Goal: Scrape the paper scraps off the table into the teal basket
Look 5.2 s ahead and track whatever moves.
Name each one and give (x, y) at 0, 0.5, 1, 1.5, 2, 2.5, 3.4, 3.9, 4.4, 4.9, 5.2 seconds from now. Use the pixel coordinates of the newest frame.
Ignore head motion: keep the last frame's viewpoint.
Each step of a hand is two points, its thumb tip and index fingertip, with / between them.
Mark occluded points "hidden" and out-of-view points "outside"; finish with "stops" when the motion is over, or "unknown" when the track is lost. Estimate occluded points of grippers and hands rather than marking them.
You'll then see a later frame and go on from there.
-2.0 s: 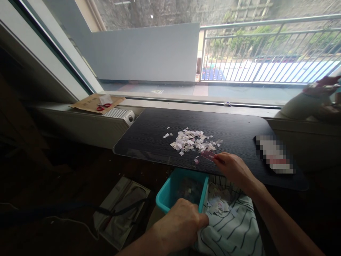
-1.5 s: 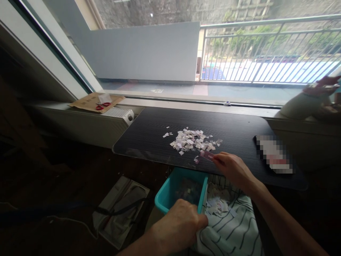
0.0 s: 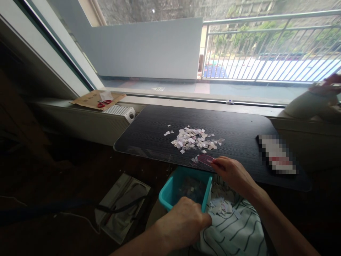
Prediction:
teal plastic basket: (186, 190) (184, 188) (179, 188) (177, 188) (185, 189) (185, 189) (185, 189) (189, 189) (192, 186) stops
wire basket with striped cloth: (233, 215) (231, 214) (225, 212) (223, 212) (233, 216) (233, 216) (234, 217) (238, 216) (237, 201) (232, 195) (229, 199)
translucent red plastic scraper: (207, 161) (201, 162) (212, 150) (217, 149) (220, 151) (219, 153) (225, 153) (215, 151) (211, 156) (215, 155) (212, 168)
left hand: (201, 229)/(201, 228) (199, 224)/(199, 225) (192, 223)/(194, 225) (191, 222)/(191, 224) (197, 226)/(199, 229) (195, 225)/(198, 228) (197, 225)/(200, 229) (203, 225)/(204, 227) (212, 227)/(207, 223) (213, 217)/(207, 215) (206, 215)/(203, 212)
right hand: (213, 163)/(214, 170) (207, 165)/(209, 172) (217, 155)/(219, 162) (221, 153)/(223, 158) (224, 155)/(224, 160) (223, 158)/(224, 164) (229, 156)/(230, 162) (222, 156)/(221, 161) (220, 157)/(218, 164) (222, 158)/(220, 166) (222, 170)/(218, 175)

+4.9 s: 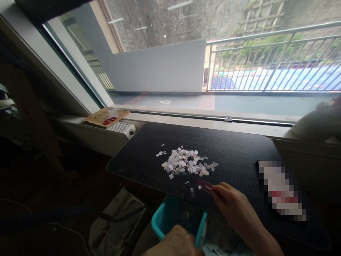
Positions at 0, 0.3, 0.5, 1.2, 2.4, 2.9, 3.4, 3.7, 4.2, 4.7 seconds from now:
teal plastic basket: (180, 218) (179, 216) (177, 216) (169, 215) (115, 200) (128, 206) (149, 210) (152, 211) (158, 213) (158, 213)
wire basket with striped cloth: (225, 238) (221, 244) (220, 246) (215, 251) (150, 208) (164, 218) (188, 237) (192, 242) (199, 253) (198, 251)
translucent red plastic scraper: (205, 186) (201, 201) (201, 199) (209, 192) (134, 153) (155, 183) (183, 177) (192, 182) (189, 184) (184, 179)
left hand: outside outside outside outside (123, 231)/(122, 229) (138, 242)/(134, 235) outside/(157, 249) unknown
right hand: (211, 191)/(210, 199) (210, 207)/(207, 211) (209, 205)/(205, 207) (216, 198)/(214, 201) (139, 156)/(139, 159) (162, 188)/(160, 190) (188, 180)/(186, 181) (198, 188)/(196, 188) (193, 188)/(191, 190) (190, 184)/(188, 185)

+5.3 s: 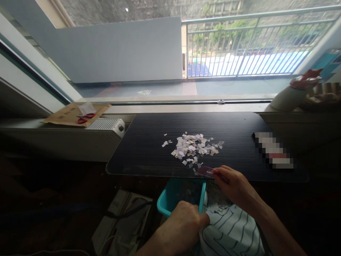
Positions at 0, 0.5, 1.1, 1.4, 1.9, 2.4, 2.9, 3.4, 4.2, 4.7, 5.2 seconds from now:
teal plastic basket: (183, 196) (183, 196) (185, 196) (183, 196) (180, 194) (181, 194) (181, 195) (181, 196) (184, 196) (175, 197) (175, 197)
wire basket with striped cloth: (231, 216) (232, 216) (234, 218) (231, 217) (227, 215) (228, 215) (228, 216) (228, 217) (231, 217) (222, 215) (221, 215)
translucent red plastic scraper: (206, 172) (207, 165) (204, 173) (200, 170) (194, 165) (202, 174) (206, 161) (208, 168) (198, 160) (198, 160) (194, 156)
left hand: (200, 226)/(201, 228) (198, 227)/(200, 229) (200, 226)/(202, 227) (198, 227)/(201, 228) (197, 222)/(197, 225) (197, 223)/(199, 224) (197, 225)/(199, 226) (197, 225)/(199, 227) (200, 226)/(201, 227) (191, 226)/(194, 228) (189, 225)/(192, 228)
right hand: (215, 172)/(212, 174) (213, 168)/(211, 170) (212, 174)/(210, 178) (207, 169)/(205, 172) (203, 169)/(201, 173) (210, 174)/(208, 177) (212, 165)/(209, 165) (214, 170)/(212, 172) (206, 165)/(203, 167) (203, 162)/(203, 165) (202, 160)/(199, 161)

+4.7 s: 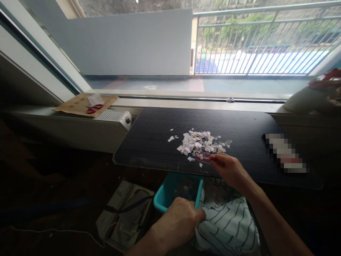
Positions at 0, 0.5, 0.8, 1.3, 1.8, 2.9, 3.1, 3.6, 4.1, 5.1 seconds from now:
teal plastic basket: (179, 192) (179, 192) (179, 192) (179, 193) (179, 193) (171, 193) (171, 193) (170, 192) (174, 193) (178, 197)
wire basket with striped cloth: (226, 213) (225, 214) (226, 213) (227, 215) (227, 215) (218, 211) (218, 212) (217, 211) (221, 212) (228, 216)
translucent red plastic scraper: (204, 157) (200, 153) (203, 161) (199, 167) (199, 166) (207, 160) (212, 157) (217, 158) (228, 175) (231, 167)
left hand: (193, 221)/(196, 223) (192, 220)/(195, 223) (193, 221)/(196, 224) (194, 222)/(197, 224) (196, 222)/(198, 224) (186, 218)/(191, 219) (187, 217)/(190, 220) (187, 214)/(189, 218) (192, 216)/(195, 220) (197, 225)/(199, 230)
right hand: (210, 160)/(209, 163) (209, 157)/(205, 159) (210, 162)/(207, 163) (207, 167)/(206, 172) (208, 169)/(206, 174) (217, 164)/(215, 166) (216, 159)/(215, 162) (227, 163)/(224, 165) (238, 178)/(234, 181) (240, 168)/(236, 170)

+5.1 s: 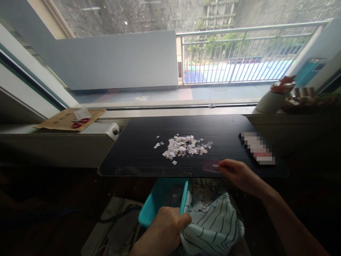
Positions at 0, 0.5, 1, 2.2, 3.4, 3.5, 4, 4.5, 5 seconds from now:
teal plastic basket: (164, 202) hidden hidden (169, 201) (183, 199) stops
wire basket with striped cloth: (211, 213) hidden hidden (215, 214) (231, 219) (230, 219) (234, 220) (235, 219) (231, 218)
translucent red plastic scraper: (212, 166) (204, 146) (208, 157) (211, 159) (207, 160) (210, 163) (206, 164) (209, 172) (219, 161)
right hand: (218, 166)/(216, 168) (208, 152)/(206, 153) (214, 157)/(212, 159) (217, 163)/(214, 164) (214, 165)/(211, 166) (217, 165)/(214, 167) (213, 169)/(211, 172) (217, 172)/(216, 176) (226, 164)/(224, 165)

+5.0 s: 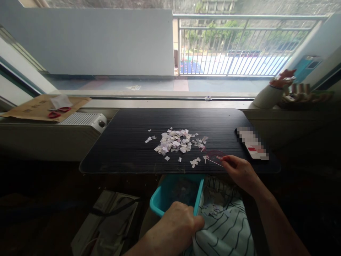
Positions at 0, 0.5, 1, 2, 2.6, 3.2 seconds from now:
teal plastic basket: (177, 196) (177, 196) (165, 197) (160, 198) (160, 199) (179, 192)
wire basket with striped cloth: (224, 215) (223, 216) (211, 211) (206, 210) (207, 212) (224, 211)
translucent red plastic scraper: (214, 157) (218, 159) (219, 173) (212, 164) (215, 170) (211, 165)
left hand: (190, 228)/(193, 233) (189, 225)/(192, 232) (179, 221)/(183, 226) (176, 219)/(180, 223) (178, 219)/(181, 225) (195, 218)/(197, 220)
right hand: (221, 161)/(219, 162) (226, 162)/(223, 165) (225, 171)/(224, 176) (219, 168)/(217, 172) (220, 171)/(220, 174) (218, 171)/(215, 173)

